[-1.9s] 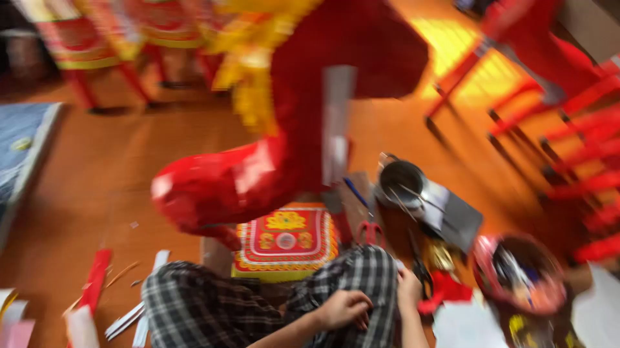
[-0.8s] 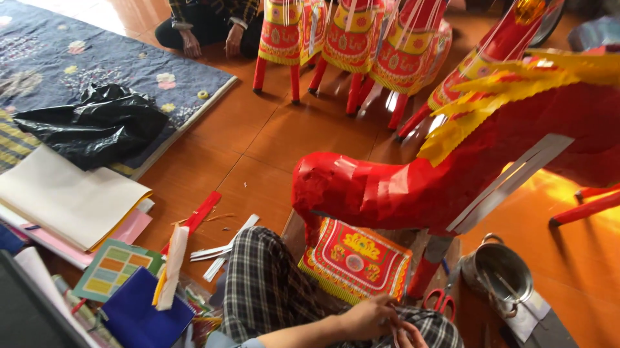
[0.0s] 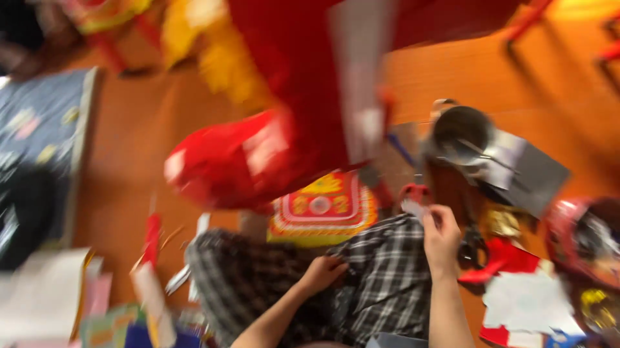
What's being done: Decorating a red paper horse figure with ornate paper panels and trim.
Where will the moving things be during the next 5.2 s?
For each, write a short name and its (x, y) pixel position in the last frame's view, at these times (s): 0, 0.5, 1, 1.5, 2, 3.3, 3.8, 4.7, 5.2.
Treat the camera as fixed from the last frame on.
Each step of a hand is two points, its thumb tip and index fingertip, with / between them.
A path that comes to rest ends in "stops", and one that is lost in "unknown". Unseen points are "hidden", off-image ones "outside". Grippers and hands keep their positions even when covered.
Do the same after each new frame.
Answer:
colorful dragon paper cutout: (414, 209) (421, 186) (427, 164) (335, 238) (305, 246) (393, 109) outside outside outside
left hand: (348, 266)/(334, 273) (346, 262)/(337, 275) (350, 258)/(339, 270) (327, 272)/(331, 257) (303, 261)/(298, 258) (295, 284)/(212, 206) (319, 16)/outside (337, 4)/outside (147, 143)/(76, 68)
right hand: (426, 213)/(427, 211) (435, 145)/(429, 147) (435, 171)/(432, 163) (348, 243)/(344, 236) (311, 256)/(312, 237) (355, 152)/(391, 158) (356, 21)/(404, 18) (400, 42)/outside (460, 143)/(450, 136)

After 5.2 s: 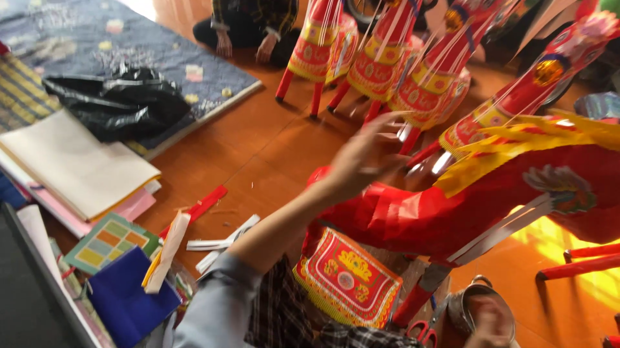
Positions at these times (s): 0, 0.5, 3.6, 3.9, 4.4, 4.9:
red paper fringe strip: (203, 206) (205, 198) (245, 191) (292, 230) (310, 272) (321, 284)
left hand: (403, 163)/(403, 118) (201, 219)/(199, 214) (251, 202)/(247, 182) (296, 235)/(302, 234) (313, 265)/(322, 258) (313, 280)/(319, 276)

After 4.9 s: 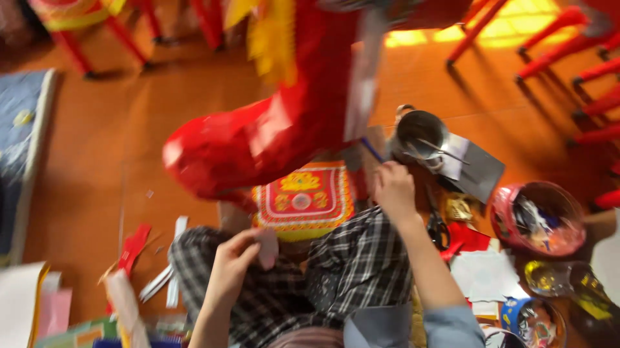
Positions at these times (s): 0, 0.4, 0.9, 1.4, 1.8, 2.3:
red paper fringe strip: (267, 247) (286, 237) (291, 232) (254, 243) (239, 257) (240, 261)
thin dark glue brush: hidden (414, 151) (402, 172) (389, 226) (288, 254) (288, 255)
left hand: (261, 246)/(265, 237) (282, 236)/(286, 233) (286, 229)/(292, 221) (245, 232)/(251, 220) (231, 253)/(231, 235) (234, 260)/(234, 239)
right hand: (376, 179)/(376, 173) (420, 165)/(415, 156) (401, 178)/(397, 173) (391, 225)/(390, 218) (325, 275)/(312, 262) (322, 277)/(309, 263)

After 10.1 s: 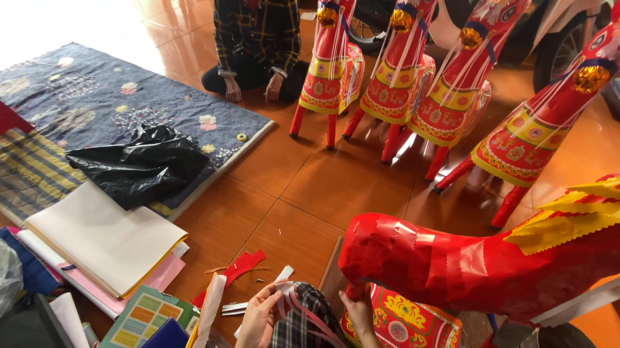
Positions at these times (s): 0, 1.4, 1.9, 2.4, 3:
red paper horse with yellow mane: (499, 271) (595, 326) hidden hidden (550, 314)
red paper fringe strip: (295, 304) (363, 327) (346, 311) (353, 301) (359, 301)
left hand: (281, 292)/(288, 281) (364, 306)/(372, 297) (345, 292)/(350, 284) (349, 296)/(356, 286) (354, 298)/(361, 291)
right hand: (341, 291)/(356, 283) outside/(394, 341) unknown

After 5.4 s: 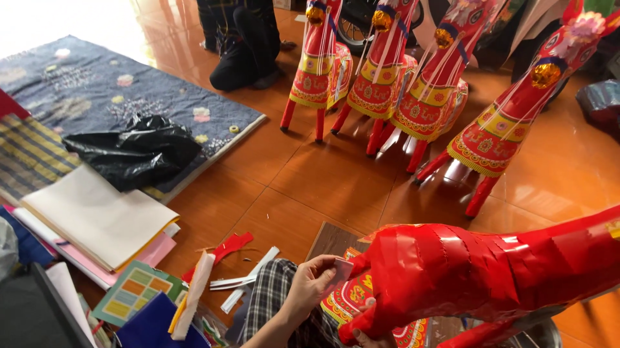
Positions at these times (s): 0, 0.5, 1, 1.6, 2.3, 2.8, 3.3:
red paper horse with yellow mane: hidden hidden (532, 269) (503, 267) (506, 272) (515, 270) (520, 275)
red paper fringe strip: (338, 275) (340, 278) (335, 283) (346, 257) (374, 254) (395, 264) hidden
left hand: (337, 269)/(343, 263) (338, 273)/(343, 262) (337, 271)/(341, 261) (343, 251)/(349, 243) (373, 253)/(378, 243) (395, 272)/(402, 258) (410, 301)/(421, 268)

